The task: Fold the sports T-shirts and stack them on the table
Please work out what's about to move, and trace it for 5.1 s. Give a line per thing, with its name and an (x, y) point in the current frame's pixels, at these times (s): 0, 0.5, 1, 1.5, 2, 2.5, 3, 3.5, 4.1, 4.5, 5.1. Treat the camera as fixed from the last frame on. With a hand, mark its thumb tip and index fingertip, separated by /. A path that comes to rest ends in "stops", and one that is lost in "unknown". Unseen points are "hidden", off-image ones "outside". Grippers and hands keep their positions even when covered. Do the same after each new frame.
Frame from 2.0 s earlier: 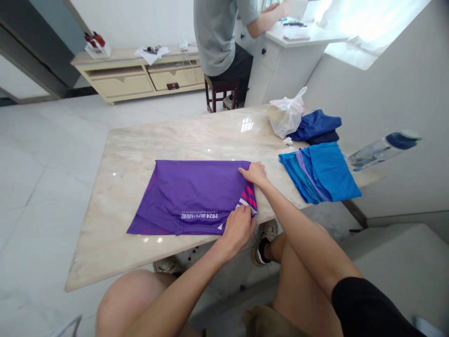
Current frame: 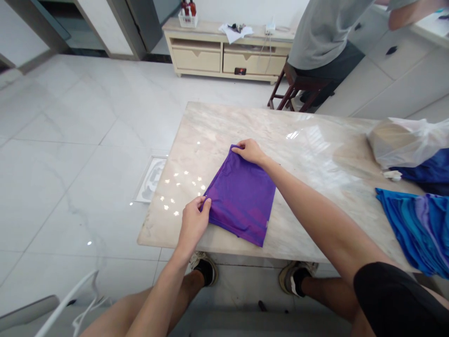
left hand: (210, 199)/(212, 203) (199, 196)/(198, 200) (198, 202)/(198, 205) (235, 239)/(234, 235) (234, 234)/(232, 236) (227, 234)/(226, 238) (211, 222)/(207, 219) (201, 221)/(198, 222) (204, 217)/(202, 220) (211, 217)/(211, 218) (235, 202)/(233, 200)
right hand: (233, 149)/(235, 154) (234, 148)/(235, 150) (261, 214)/(258, 213) (241, 246)/(246, 241) (240, 236)/(242, 239) (246, 241)/(243, 241) (236, 162)/(233, 162) (224, 152)/(225, 154) (221, 149)/(222, 151) (223, 155)/(218, 151) (279, 198)/(275, 199)

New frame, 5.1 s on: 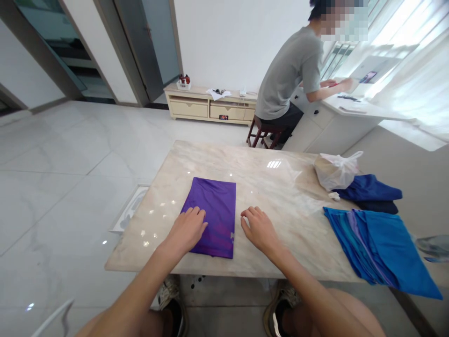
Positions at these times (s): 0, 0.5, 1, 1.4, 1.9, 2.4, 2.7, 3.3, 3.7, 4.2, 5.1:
purple sports T-shirt: (212, 215) (211, 214) (210, 215) (210, 215) (213, 217) (228, 229) (227, 230) (233, 223) (238, 208) (242, 203) (246, 239)
left hand: (204, 221)/(203, 219) (212, 217)/(214, 208) (206, 219)/(206, 204) (197, 215)/(194, 202) (198, 216)/(199, 203) (204, 221)/(201, 218) (211, 218)/(204, 224) (220, 213)/(213, 218) (218, 196)/(211, 199) (220, 187)/(214, 187) (223, 237)/(215, 247)
right hand: (243, 216)/(241, 218) (239, 220)/(238, 222) (224, 222)/(217, 212) (222, 225)/(218, 213) (240, 219)/(237, 215) (255, 213)/(259, 219) (249, 224)/(254, 227) (253, 215)/(260, 209) (267, 201)/(271, 198) (273, 188)/(276, 188) (268, 238)/(275, 247)

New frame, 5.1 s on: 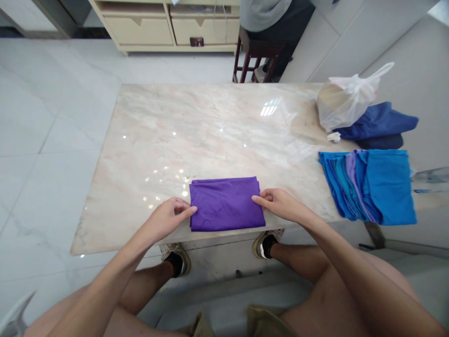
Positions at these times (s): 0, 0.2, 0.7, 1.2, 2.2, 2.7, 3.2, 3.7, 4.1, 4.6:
purple sports T-shirt: (226, 203) (226, 202) (230, 207) (230, 210) (226, 211) (222, 213) (222, 211) (236, 207) (238, 208) (230, 211)
left hand: (197, 207)/(192, 216) (202, 195)/(190, 208) (201, 190)/(198, 183) (210, 193)/(211, 189) (197, 194)/(195, 197) (194, 191)/(195, 193) (220, 205)/(224, 189) (220, 200)/(215, 205) (230, 204)/(217, 205) (225, 201)/(226, 194)
right hand: (251, 199)/(259, 205) (248, 193)/(258, 201) (258, 189)/(259, 188) (243, 188)/(242, 189) (245, 179)/(245, 183) (240, 186)/(234, 181) (226, 211)/(221, 190) (262, 177)/(254, 168) (267, 174)/(262, 172) (263, 165)/(260, 164)

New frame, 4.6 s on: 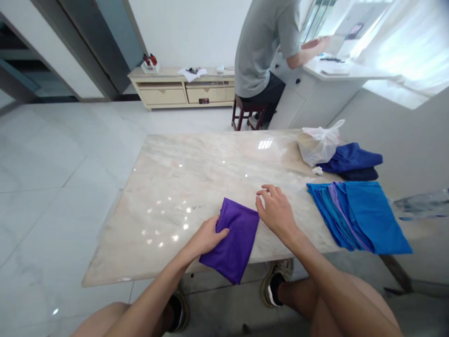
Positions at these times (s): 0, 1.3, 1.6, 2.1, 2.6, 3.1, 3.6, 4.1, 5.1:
purple sports T-shirt: (232, 240) (140, 217) (133, 222) stops
left hand: (228, 230)/(228, 224) (161, 229)/(163, 211) (153, 228)/(153, 212) outside/(115, 313) outside outside outside outside outside
right hand: (258, 197)/(256, 196) (225, 211)/(227, 212) (228, 213)/(228, 213) (292, 277)/(284, 250) (337, 328)/(333, 287) outside outside/(317, 329) outside outside

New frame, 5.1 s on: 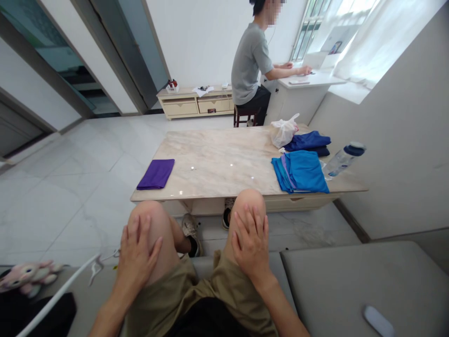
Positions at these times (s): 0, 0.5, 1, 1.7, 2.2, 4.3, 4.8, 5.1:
bright blue sports T-shirt: (307, 171) (307, 171) (307, 171) (307, 171) (307, 171) (306, 163) (235, 130) (207, 171)
left hand: (159, 236)/(149, 214) (186, 203)/(187, 192) (184, 210)/(189, 197) (186, 196)/(194, 199) (201, 195)/(206, 199) unknown
right hand: (236, 231)/(234, 213) (227, 227)/(236, 204) (205, 227)/(204, 201) (211, 221)/(212, 196) (220, 223)/(224, 199) (316, 148)/(318, 148) (249, 90)/(245, 94) (229, 147)/(231, 143)

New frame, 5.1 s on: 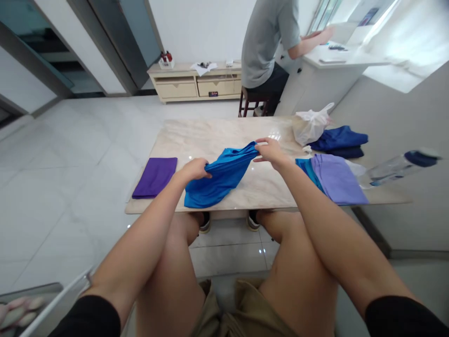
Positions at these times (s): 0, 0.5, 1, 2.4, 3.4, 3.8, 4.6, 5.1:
bright blue sports T-shirt: (221, 176) (229, 182) (232, 185) (231, 185) (230, 184) (231, 184) (231, 183) (233, 181)
left hand: (211, 178)/(208, 172) (206, 189)/(202, 190) (221, 181)/(218, 171) (210, 197)/(208, 193) (209, 172)/(206, 178) (211, 180)/(207, 182) (218, 173)/(218, 173) (213, 167)/(222, 161)
right hand: (252, 147)/(254, 142) (260, 187)/(265, 184) (248, 181)/(248, 176) (248, 194)/(245, 190) (251, 180)/(253, 170) (250, 173)/(257, 172) (251, 173)/(244, 163) (261, 168)/(261, 165)

